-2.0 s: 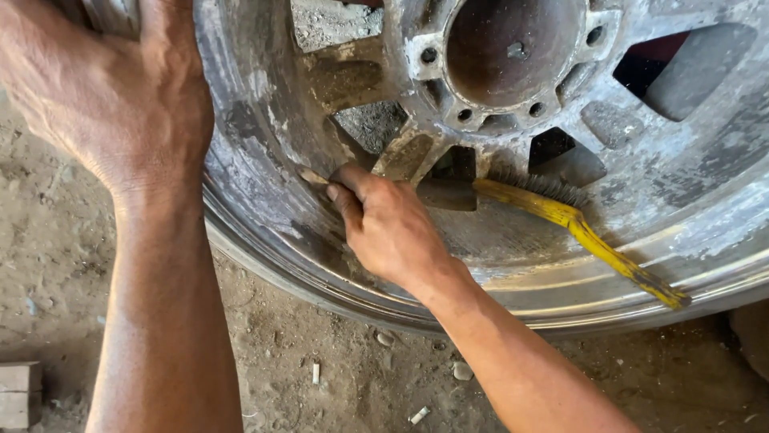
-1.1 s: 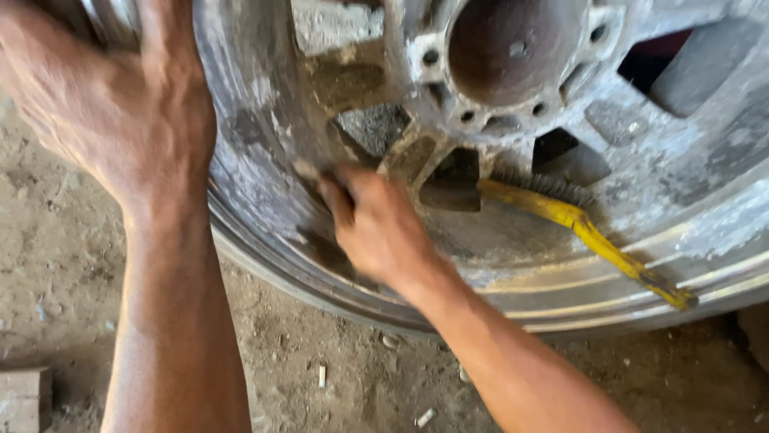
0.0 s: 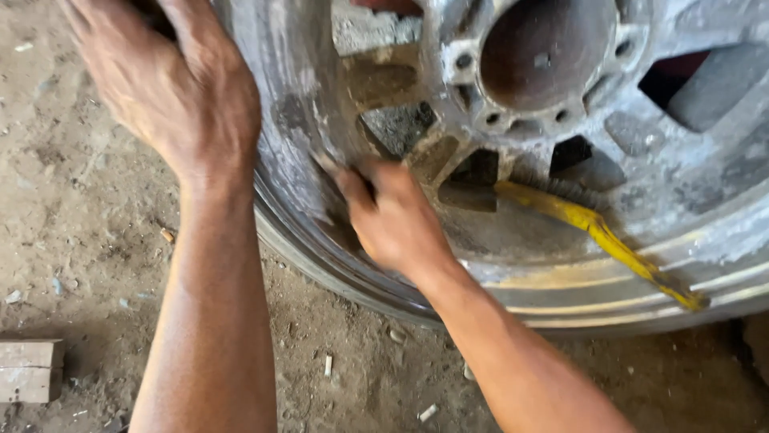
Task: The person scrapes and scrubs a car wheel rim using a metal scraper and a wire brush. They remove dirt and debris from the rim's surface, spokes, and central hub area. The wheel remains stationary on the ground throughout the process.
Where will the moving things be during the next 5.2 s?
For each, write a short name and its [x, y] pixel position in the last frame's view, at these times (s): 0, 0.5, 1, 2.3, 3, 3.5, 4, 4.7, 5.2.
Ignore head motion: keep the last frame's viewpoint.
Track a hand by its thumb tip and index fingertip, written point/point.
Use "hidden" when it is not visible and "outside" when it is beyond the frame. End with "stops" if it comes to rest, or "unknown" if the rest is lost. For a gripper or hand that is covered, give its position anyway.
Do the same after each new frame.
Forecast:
long flat metal scraper: [327, 164] [322, 172] [320, 158] [320, 158] [294, 126] [308, 158] [306, 143] [343, 210] [307, 59]
right hand: [338, 177]/[331, 201] [336, 181]/[327, 198] [338, 176]/[331, 203] [334, 170]/[327, 192] [313, 149]/[310, 173] [320, 172]/[326, 176] [318, 165]/[330, 171] [350, 214]/[353, 226] [328, 81]/[335, 91]

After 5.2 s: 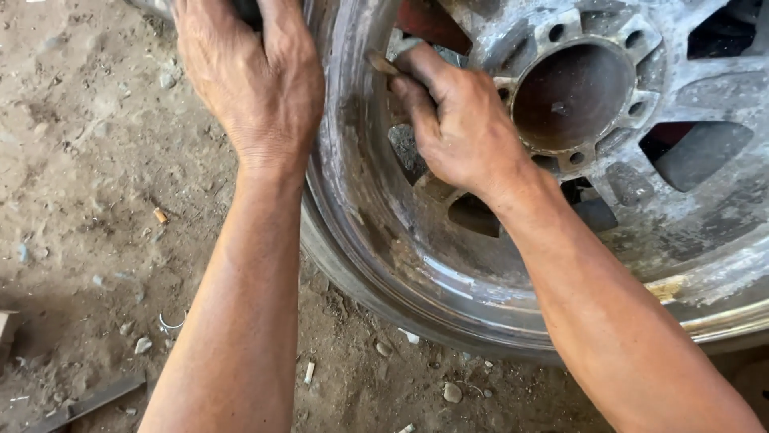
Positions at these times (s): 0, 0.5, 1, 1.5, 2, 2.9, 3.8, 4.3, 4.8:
long flat metal scraper: [383, 65] [376, 106] [496, 171] [488, 208] [496, 189] [556, 288] [585, 323] [496, 211] [477, 197]
right hand: [398, 88]/[401, 98] [391, 109]/[383, 120] [386, 114]/[385, 127] [384, 129]/[376, 132] [379, 111]/[383, 113] [400, 237]/[388, 239] [428, 263]/[414, 265] [360, 190]/[362, 190] [358, 193]/[373, 209]

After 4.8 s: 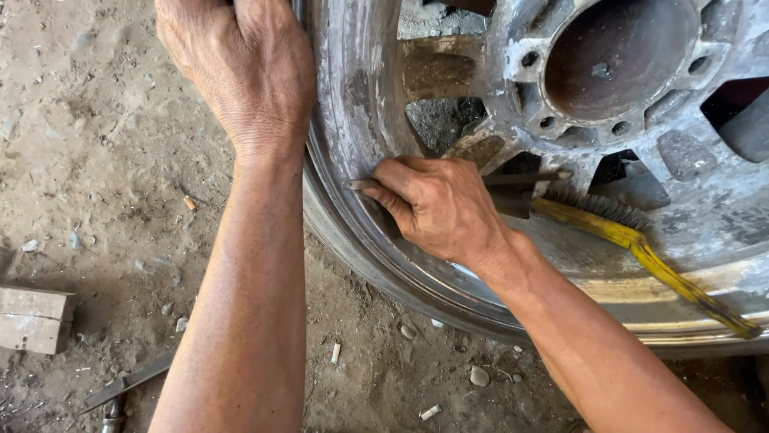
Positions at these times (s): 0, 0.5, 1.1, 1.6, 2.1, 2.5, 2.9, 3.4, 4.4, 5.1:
long flat metal scraper: [495, 180] [498, 174] [567, 224] [628, 295] [538, 306] [582, 307] [625, 331] [734, 358] [608, 270] [704, 246]
left hand: outside outside outside outside outside [237, 40]/[231, 3] [240, 33]/outside outside [691, 302]/[603, 259] outside/[755, 248]
right hand: [364, 181]/[382, 198] [360, 180]/[385, 182] [432, 234]/[445, 242] [495, 286]/[484, 288] [394, 249]/[395, 261] [461, 284]/[443, 274] [462, 301]/[463, 313] [506, 328]/[513, 346] [654, 153]/[628, 154] [669, 218]/[710, 143]

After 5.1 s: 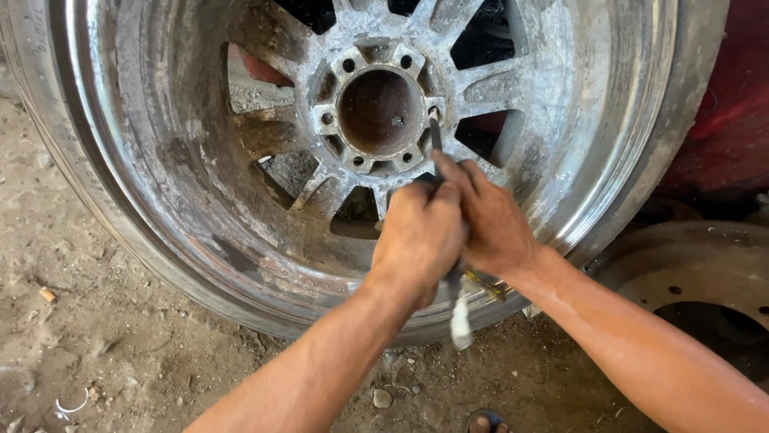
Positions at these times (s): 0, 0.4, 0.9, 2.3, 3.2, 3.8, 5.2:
long flat metal scraper: [448, 223] [510, 127] [473, 164] [515, 137] [502, 120] [558, 163] [639, 99]
left hand: [456, 186]/[466, 215] outside [22, 49]/[2, 53] [32, 50]/outside [37, 53]/[0, 45] [26, 49]/outside [23, 44]/outside
right hand: [443, 211]/[437, 155] [461, 119]/[457, 130] [450, 147]/[445, 131] [463, 114]/[457, 125] [484, 121]/[460, 120] [475, 135]/[465, 130] [512, 80]/[493, 68]

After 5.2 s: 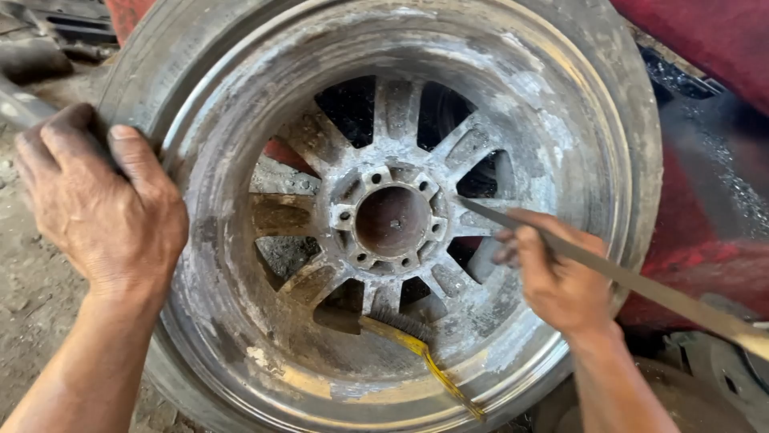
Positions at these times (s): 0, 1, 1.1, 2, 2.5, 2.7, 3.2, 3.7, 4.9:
long flat metal scraper: [613, 272] [525, 247] [533, 228] [467, 231] [497, 183] [459, 218] [512, 216] [511, 212] [513, 202]
left hand: [118, 123]/[83, 115] [122, 121]/[87, 114] [117, 121]/[92, 114] [123, 125]/[83, 108] [121, 125]/[83, 110] [127, 128]/[81, 106] stops
right hand: [519, 232]/[502, 217] [455, 214]/[435, 199] [452, 206]/[438, 195] [476, 200]/[430, 188] [445, 188]/[446, 204] [431, 202]/[423, 200] [446, 187]/[446, 217] [437, 197]/[432, 197] [464, 199]/[451, 191]

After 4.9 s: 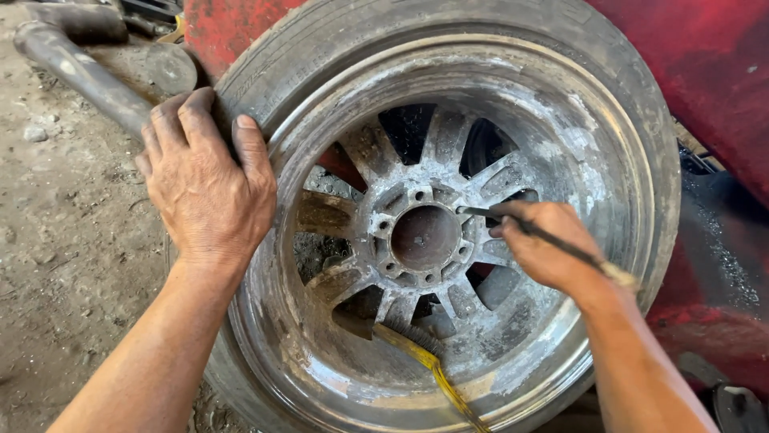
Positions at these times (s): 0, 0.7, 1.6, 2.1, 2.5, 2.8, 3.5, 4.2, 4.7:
long flat metal scraper: [550, 239] [557, 228] [547, 292] [531, 219] [571, 231] [575, 251] [514, 203] [485, 236] [483, 249]
right hand: [507, 229]/[492, 220] [503, 198]/[490, 204] [465, 240]/[458, 228] [447, 201]/[438, 206] [468, 198]/[448, 190] [471, 213]/[453, 216] [451, 197]/[441, 219] [431, 216]/[429, 193] [427, 210]/[425, 203]

